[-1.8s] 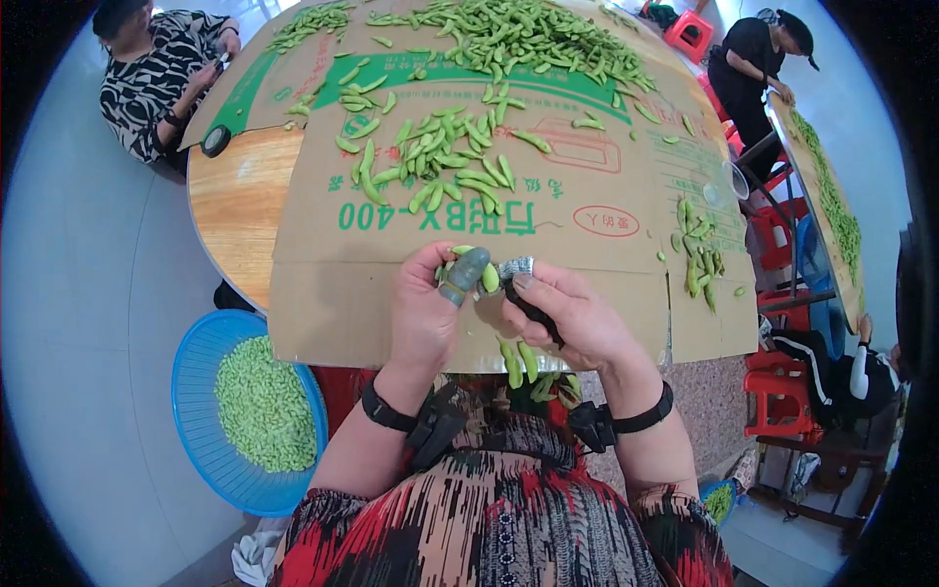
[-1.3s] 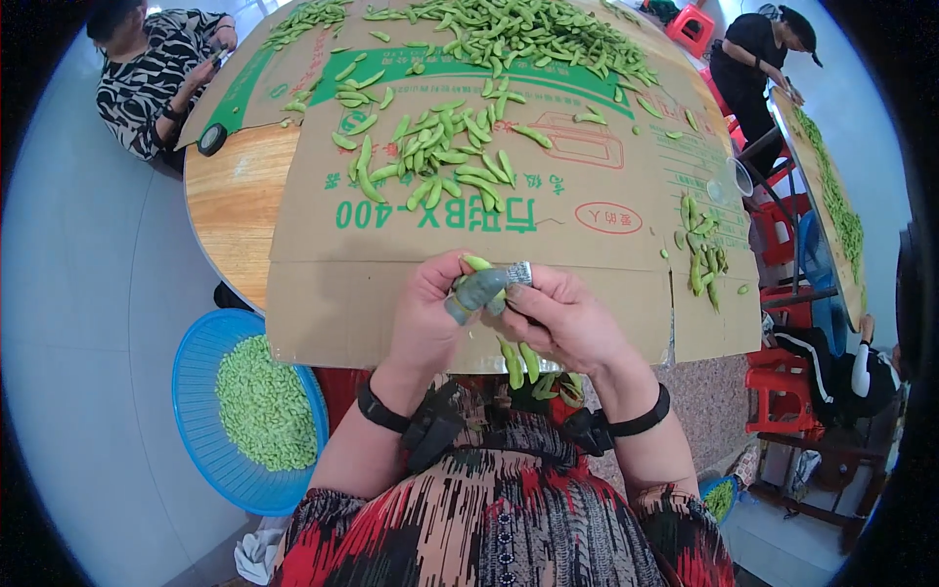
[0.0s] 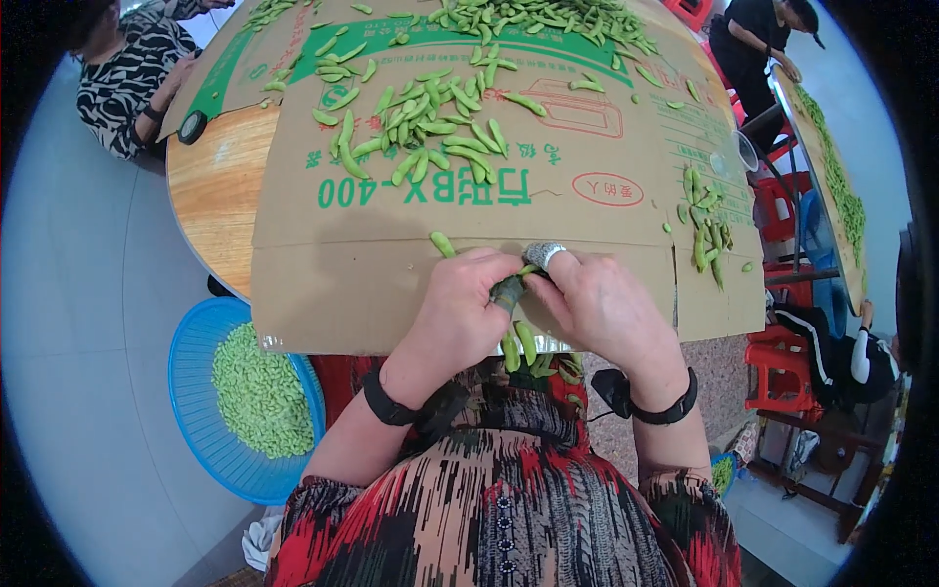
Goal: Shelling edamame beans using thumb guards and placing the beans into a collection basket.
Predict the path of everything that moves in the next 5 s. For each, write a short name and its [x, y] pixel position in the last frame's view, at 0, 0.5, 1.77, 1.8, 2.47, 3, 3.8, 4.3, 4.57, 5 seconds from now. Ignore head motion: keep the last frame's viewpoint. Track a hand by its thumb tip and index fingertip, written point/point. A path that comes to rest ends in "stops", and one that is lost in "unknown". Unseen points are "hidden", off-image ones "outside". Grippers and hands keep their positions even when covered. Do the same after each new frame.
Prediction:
green edamame pod: [525, 270] [518, 268] [497, 253] [498, 252] [504, 243] [490, 367] hidden hidden hidden hidden
green edamame pod: [443, 245] [443, 245] [443, 245] [443, 245] [443, 245] [443, 245] [462, 264] [482, 270] [475, 255] [529, 235]
handful of shelled beans: hidden hidden [462, 246] [459, 246] [465, 252] hidden hidden hidden [447, 267] [425, 259]
left hand: [504, 295]/[521, 271] [504, 268]/[511, 250] [485, 264]/[490, 247] [487, 261]/[490, 244] [491, 265]/[498, 242] [350, 249]/[354, 216] [450, 266]/[453, 256] [465, 273]/[465, 250] [480, 265]/[482, 250] [423, 251]/[438, 223]
right hand: [537, 283]/[558, 279] [536, 285]/[549, 281] [520, 266]/[510, 289] [519, 266]/[513, 284] [525, 251]/[514, 272] [492, 317]/[487, 312] [504, 251]/[477, 264] [499, 264]/[483, 279] [498, 266]/[491, 277] [542, 249]/[543, 261]

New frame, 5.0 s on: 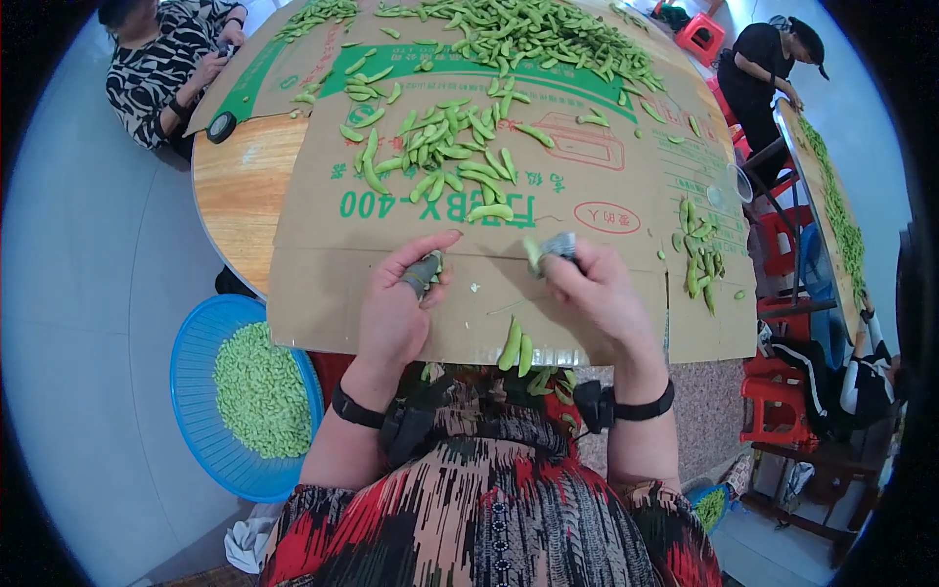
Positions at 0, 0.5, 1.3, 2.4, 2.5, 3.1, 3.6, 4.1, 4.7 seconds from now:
green edamame pod: [490, 213] [485, 212] [482, 351] hidden hidden hidden hidden hidden hidden
bunch of edamame pods: [560, 41] [560, 41] [560, 41] [566, 41] [562, 43] [544, 56] [505, 148] [490, 185] [489, 181]
handful of shelled beans: [436, 271] [437, 291] [345, 301] hidden hidden hidden hidden hidden hidden
left hand: [435, 264]/[450, 239] [460, 300]/[473, 279] [370, 304]/[368, 285] [501, 32]/[483, 12] [505, 24]/[485, 5] [515, 32]/[516, 19] [492, 102]/[498, 95] [444, 178]/[455, 150] [452, 311]/[462, 283]
right hand: [543, 269]/[544, 280] [510, 225]/[522, 214] [513, 333]/[515, 333] [651, 73]/[654, 81] [643, 61]/[647, 69] [579, 40]/[582, 44] [527, 95]/[529, 101] [529, 134]/[533, 127] [485, 290]/[497, 286]

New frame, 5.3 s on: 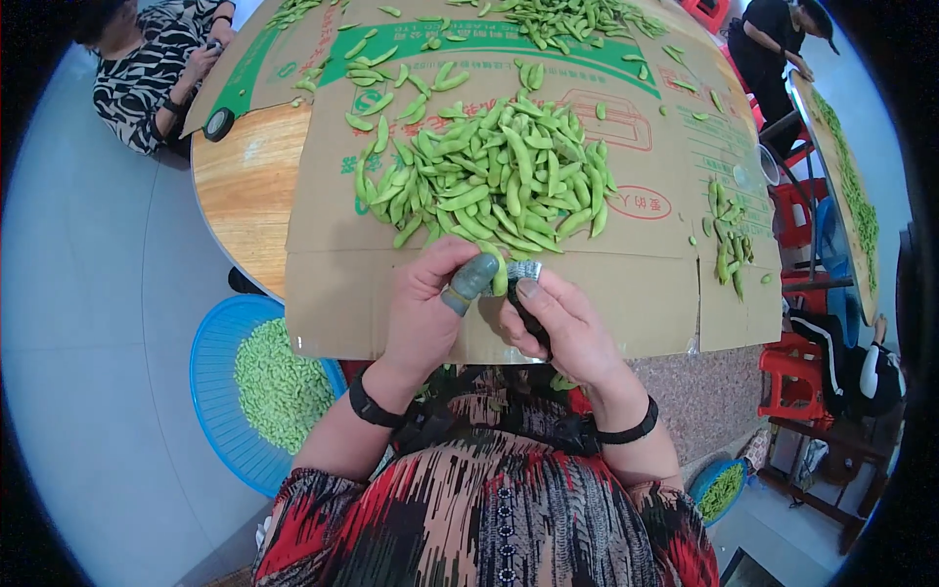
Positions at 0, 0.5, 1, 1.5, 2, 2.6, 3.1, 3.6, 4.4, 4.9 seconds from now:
green edamame pod: [496, 270] [505, 292] [503, 274] [512, 319] [495, 381] hidden hidden hidden hidden hidden
green edamame pod: hidden hidden hidden hidden [506, 257] [523, 298] [514, 285] [503, 290] [477, 449] hidden
left hand: [485, 273]/[489, 260] [491, 279]/[499, 271] [513, 293]/[517, 270] [445, 276]/[463, 248] [504, 352]/[516, 339] [502, 296]/[509, 274] [511, 291]/[508, 269] [517, 299]/[520, 278] [438, 289]/[454, 252] [462, 277]/[470, 263]
right hand: [527, 279]/[504, 296] [522, 298]/[510, 321] [529, 294]/[526, 306] [530, 340]/[529, 342] [516, 275]/[541, 271] [544, 295]/[537, 310] [535, 297]/[513, 308] [529, 308]/[520, 319] [528, 293]/[533, 275] [522, 264]/[535, 254]

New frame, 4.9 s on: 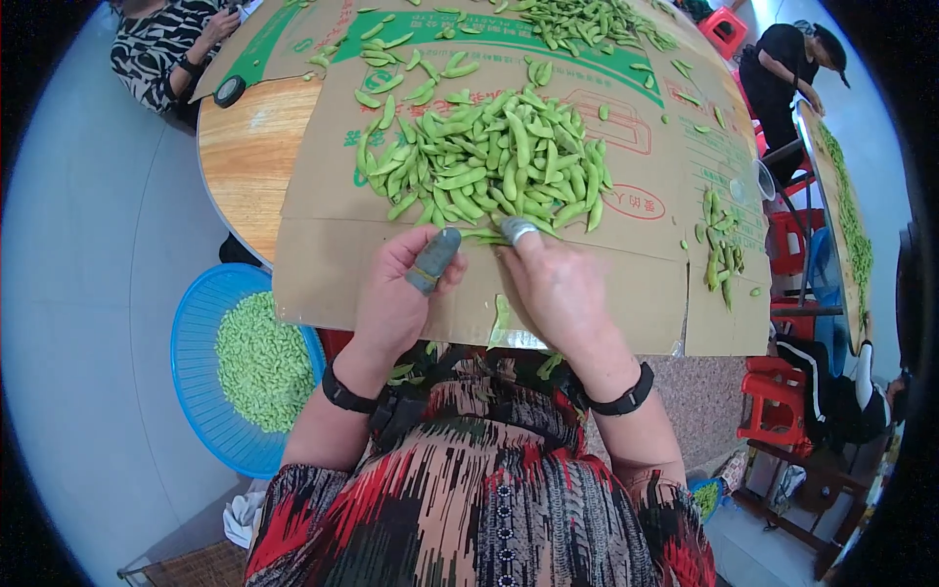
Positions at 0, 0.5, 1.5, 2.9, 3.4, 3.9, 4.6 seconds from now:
green edamame pod: [484, 233] [504, 252] [491, 247] hidden hidden hidden hidden
green edamame pod: hidden hidden hidden [534, 246] [509, 264] [501, 258] [522, 338]
left hand: [453, 254]/[462, 240] [494, 267]/[495, 238] [505, 262]/[503, 248] [508, 257]/[511, 217] [515, 264]/[518, 260] [520, 277]/[517, 261] [495, 287]/[501, 256]
right hand: [513, 250]/[527, 242] [547, 238]/[554, 236] [525, 279]/[519, 301] [545, 277]/[554, 257] [538, 281]/[528, 300] [532, 279]/[526, 293] [527, 263]/[514, 267]

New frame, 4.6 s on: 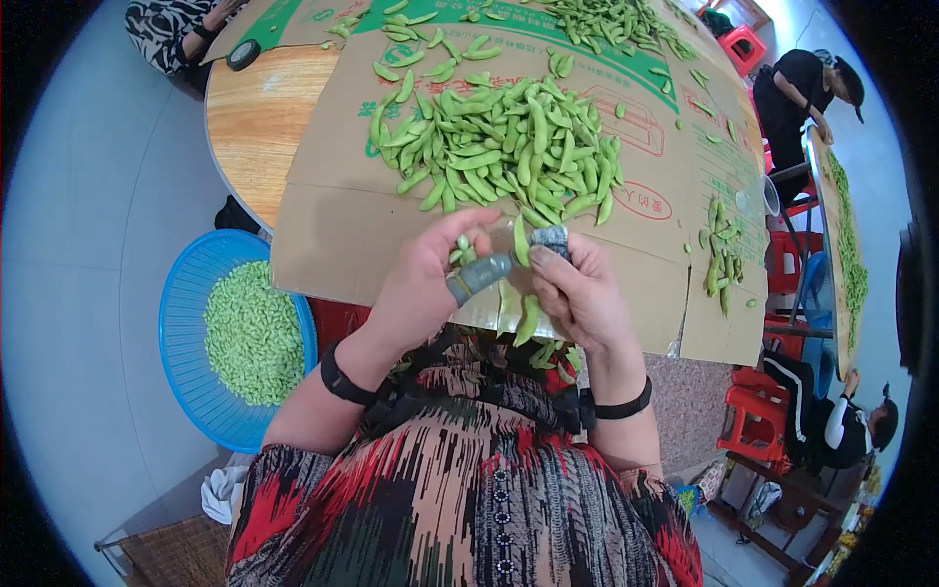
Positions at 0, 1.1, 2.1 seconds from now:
green edamame pod: [521, 241] [527, 239] [543, 286]
handful of shelled beans: [462, 251] [493, 247] [492, 291]
left hand: [501, 269]/[509, 238] [535, 268]/[530, 239] [526, 298]/[540, 283]
right hand: [535, 248]/[521, 251] [542, 257]/[530, 271] [569, 245]/[567, 252]

